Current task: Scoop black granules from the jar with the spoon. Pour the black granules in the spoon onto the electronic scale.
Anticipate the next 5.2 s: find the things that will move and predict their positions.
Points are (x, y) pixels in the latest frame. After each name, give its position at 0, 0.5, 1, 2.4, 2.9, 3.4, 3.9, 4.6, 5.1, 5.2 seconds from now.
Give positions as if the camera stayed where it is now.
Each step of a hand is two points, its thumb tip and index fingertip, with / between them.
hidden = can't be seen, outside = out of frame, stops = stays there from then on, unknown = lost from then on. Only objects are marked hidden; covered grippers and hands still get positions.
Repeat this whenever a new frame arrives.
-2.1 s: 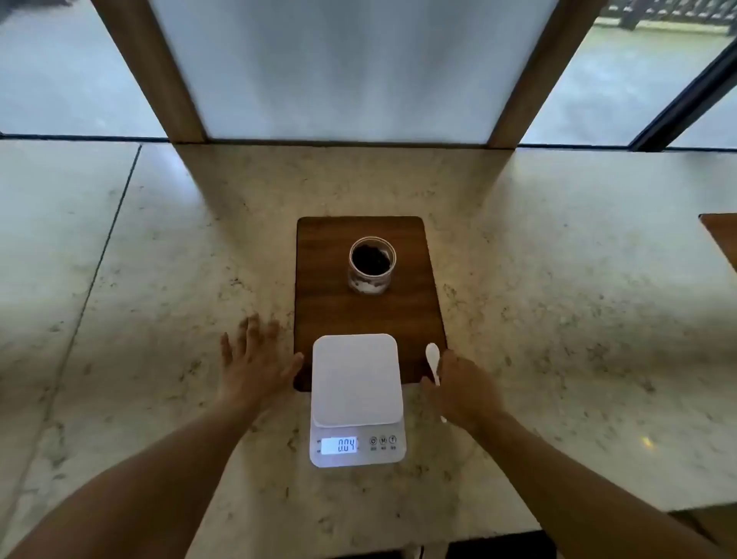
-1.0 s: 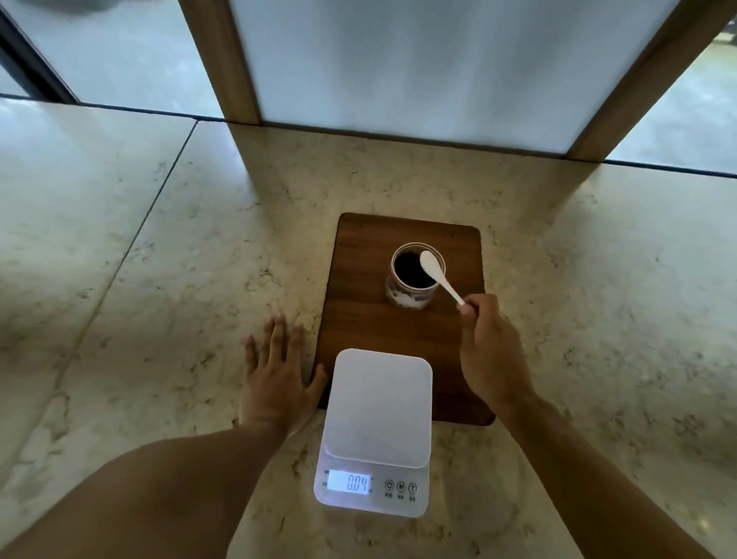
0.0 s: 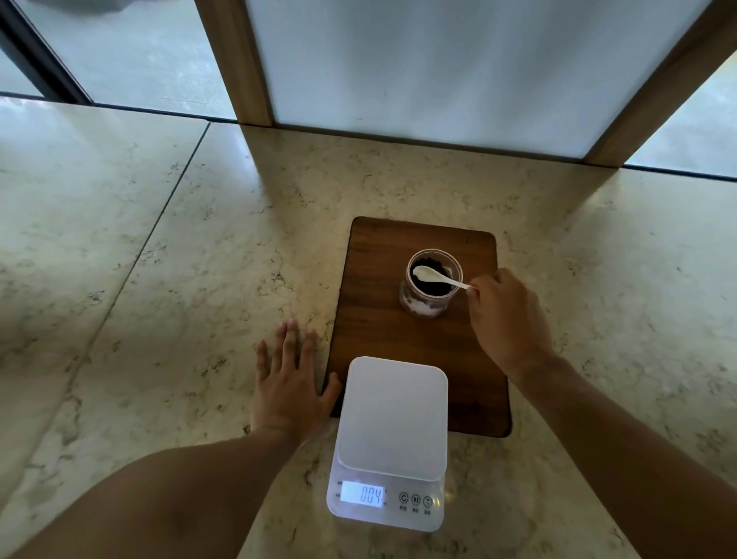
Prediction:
white plastic spoon: (443, 279) (453, 282) (441, 291) (437, 289) (445, 288) (447, 300) (417, 364) (409, 429) stops
right hand: (475, 293)/(479, 294) (469, 289)/(480, 300) (456, 283)/(466, 299) (457, 285)/(453, 303) (469, 288)/(463, 305) (472, 297)/(465, 316) (446, 360)/(441, 380) (435, 424)/(433, 445) (433, 433)/(432, 452) (434, 431)/(431, 449)

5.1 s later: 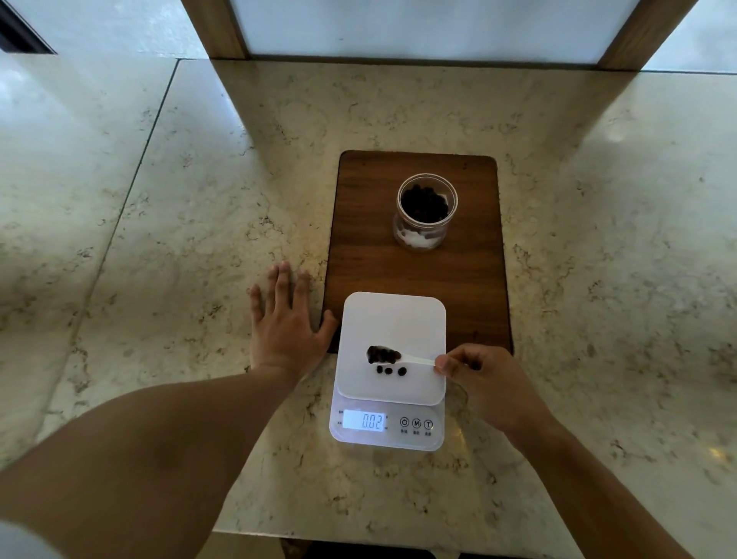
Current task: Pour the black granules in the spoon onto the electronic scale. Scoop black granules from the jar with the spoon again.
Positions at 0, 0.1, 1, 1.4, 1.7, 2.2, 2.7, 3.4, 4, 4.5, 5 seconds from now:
white plastic spoon: (412, 360) (412, 358) (418, 333) (445, 245) (472, 196) (456, 187) (449, 200) (439, 210) (436, 209) (439, 206) (443, 205)
right hand: (439, 355)/(437, 373) (440, 354)/(436, 370) (454, 333)/(451, 339) (475, 250)/(471, 268) (497, 194)/(494, 212) (469, 181)/(476, 188) (461, 189)/(468, 196) (457, 196)/(465, 219) (457, 198)/(463, 216) (460, 202)/(471, 214) (470, 203)/(472, 213)

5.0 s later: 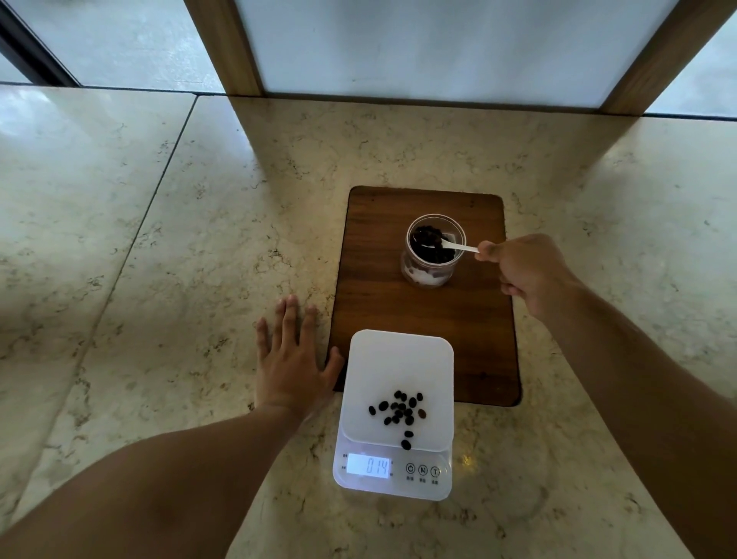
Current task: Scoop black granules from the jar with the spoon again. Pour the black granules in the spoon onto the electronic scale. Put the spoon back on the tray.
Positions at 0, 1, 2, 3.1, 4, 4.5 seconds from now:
white plastic spoon: (451, 246) (443, 268) (431, 368) (436, 357) (482, 389) (477, 388)
right hand: (478, 245)/(480, 254) (478, 259)/(473, 279) (461, 361)/(459, 377) (471, 363)/(464, 371) (489, 415)/(481, 412) (475, 415)/(475, 410)

